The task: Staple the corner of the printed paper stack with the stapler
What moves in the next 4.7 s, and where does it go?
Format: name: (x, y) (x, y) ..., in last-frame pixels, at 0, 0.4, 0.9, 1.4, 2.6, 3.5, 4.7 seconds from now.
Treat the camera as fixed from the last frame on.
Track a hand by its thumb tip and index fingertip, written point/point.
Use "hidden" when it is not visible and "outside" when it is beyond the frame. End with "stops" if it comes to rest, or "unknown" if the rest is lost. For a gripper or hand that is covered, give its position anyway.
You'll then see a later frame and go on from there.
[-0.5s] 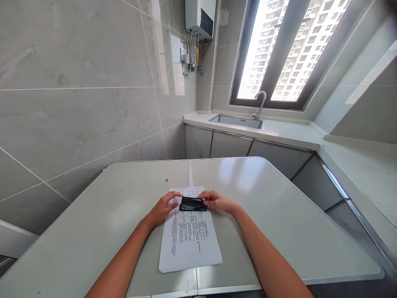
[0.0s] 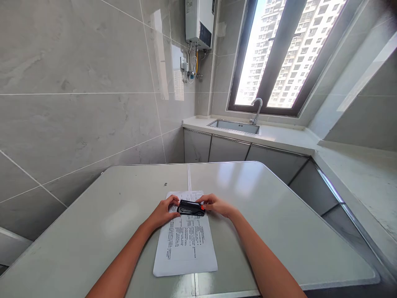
black stapler with orange button: (191, 208) (191, 208) (192, 205) (185, 201) (194, 210) stops
small strip of staples: (166, 184) (166, 184) (166, 184) (166, 184) (166, 184) (165, 185) (162, 200)
left hand: (180, 215)/(180, 203) (179, 215)/(180, 205) (181, 218)/(181, 200) (171, 192)/(179, 196) (179, 218)/(179, 199) (168, 193)/(171, 189) (161, 199)/(164, 199)
right hand: (203, 208)/(195, 205) (202, 206)/(195, 202) (192, 211)/(188, 203) (188, 208)/(179, 208) (178, 216)/(171, 212) (218, 191)/(217, 191) (214, 190)/(213, 184)

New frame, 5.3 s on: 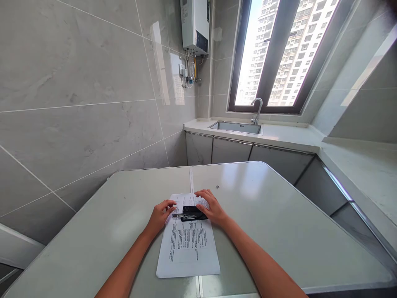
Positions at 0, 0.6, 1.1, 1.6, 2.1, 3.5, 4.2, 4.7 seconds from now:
black stapler with orange button: (194, 214) (193, 212) (193, 213) (194, 213) (187, 211) (188, 217) (221, 214) (217, 210)
left hand: (176, 207)/(178, 206) (180, 214)/(182, 213) (180, 217)/(182, 215) (172, 217)/(176, 219) (174, 207)/(172, 209) (179, 208)/(181, 201) (190, 223)/(194, 212) (193, 231)/(200, 221)
right hand: (197, 204)/(195, 196) (192, 217)/(190, 210) (192, 217)/(190, 210) (192, 217)/(191, 209) (186, 216)/(187, 209) (187, 223)/(187, 218) (218, 219)/(211, 212) (212, 213)/(204, 207)

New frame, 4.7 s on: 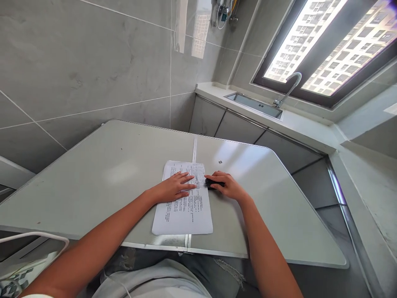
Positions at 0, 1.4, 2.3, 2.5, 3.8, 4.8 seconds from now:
black stapler with orange button: (215, 182) (217, 170) (216, 187) (217, 189) (215, 187) (170, 188)
printed paper stack: (183, 197) (182, 197) (220, 208) (220, 207) (221, 208) (174, 211)
left hand: (188, 195)/(197, 188) (187, 185)/(194, 180) (164, 165)/(163, 165) (154, 165)/(150, 163) (147, 151)/(148, 151) (146, 149)/(146, 150)
right hand: (211, 184)/(204, 176) (219, 175)/(219, 169) (219, 194)/(217, 183) (239, 166)/(241, 175) (222, 199)/(212, 180) (168, 195)/(167, 184)

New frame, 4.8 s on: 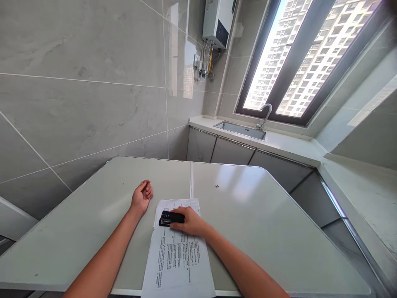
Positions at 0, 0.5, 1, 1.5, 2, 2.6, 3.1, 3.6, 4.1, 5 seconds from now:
black stapler with orange button: (172, 219) (164, 208) (165, 208) (165, 208) (165, 208) (164, 208) (177, 209) (186, 211) (191, 208) (196, 206)
printed paper stack: (178, 246) (165, 236) (165, 235) (165, 235) (165, 235) (165, 235) (181, 237) (182, 236) (190, 233) (192, 230)
small strip of staples: (216, 186) (216, 186) (216, 186) (172, 177) stops
left hand: (148, 182)/(149, 183) (154, 184)/(156, 186) (156, 186)/(158, 188) (156, 187)/(159, 190) (158, 192)/(165, 192) (162, 192)/(165, 192) (161, 191)/(165, 192) (171, 201)/(175, 194) (181, 220)/(183, 208) (185, 212)/(184, 207)
right hand: (171, 227)/(169, 215) (165, 207)/(164, 201) (218, 187)/(214, 186) (174, 178)/(171, 174) (208, 186)/(208, 189) (174, 207)/(175, 198) (180, 216)/(181, 211) (191, 221)/(192, 215) (196, 215)/(194, 209) unknown

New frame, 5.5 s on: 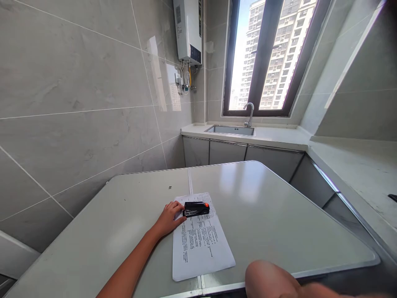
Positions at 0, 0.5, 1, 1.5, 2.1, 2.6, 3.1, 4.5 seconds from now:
left hand: (186, 217)/(186, 212) (185, 216)/(185, 212) (185, 217)/(185, 212) (184, 217)/(184, 213) (184, 217)/(182, 214) (183, 213)/(181, 198) (175, 206)/(178, 202) (164, 201)/(167, 201)

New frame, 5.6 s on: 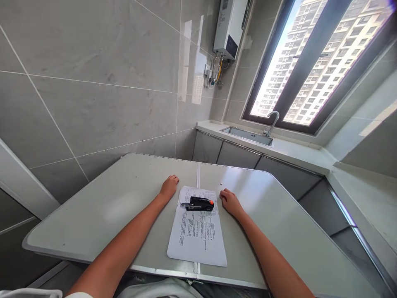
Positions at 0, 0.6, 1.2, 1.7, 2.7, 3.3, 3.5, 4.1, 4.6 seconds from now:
black stapler with orange button: (200, 204) (200, 204) (200, 204) (200, 204) (200, 204) (198, 205) (198, 204) (195, 208) (228, 197)
small strip of staples: hidden hidden (182, 190) (185, 199) hidden hidden hidden hidden hidden
left hand: (179, 182)/(182, 183) (172, 192)/(179, 192) (184, 192)/(184, 192) (188, 204)/(187, 198) (187, 208)/(189, 205) (184, 208)/(186, 206) (180, 205)/(182, 206) (186, 206)/(185, 201) (190, 214)/(195, 204)
right hand: (225, 197)/(222, 200) (223, 197)/(220, 200) (224, 197)/(220, 200) (225, 198)/(221, 200) (224, 197)/(221, 200) (200, 208)/(198, 199) (200, 207)/(198, 199) (196, 212)/(194, 203) (227, 199)/(228, 194)

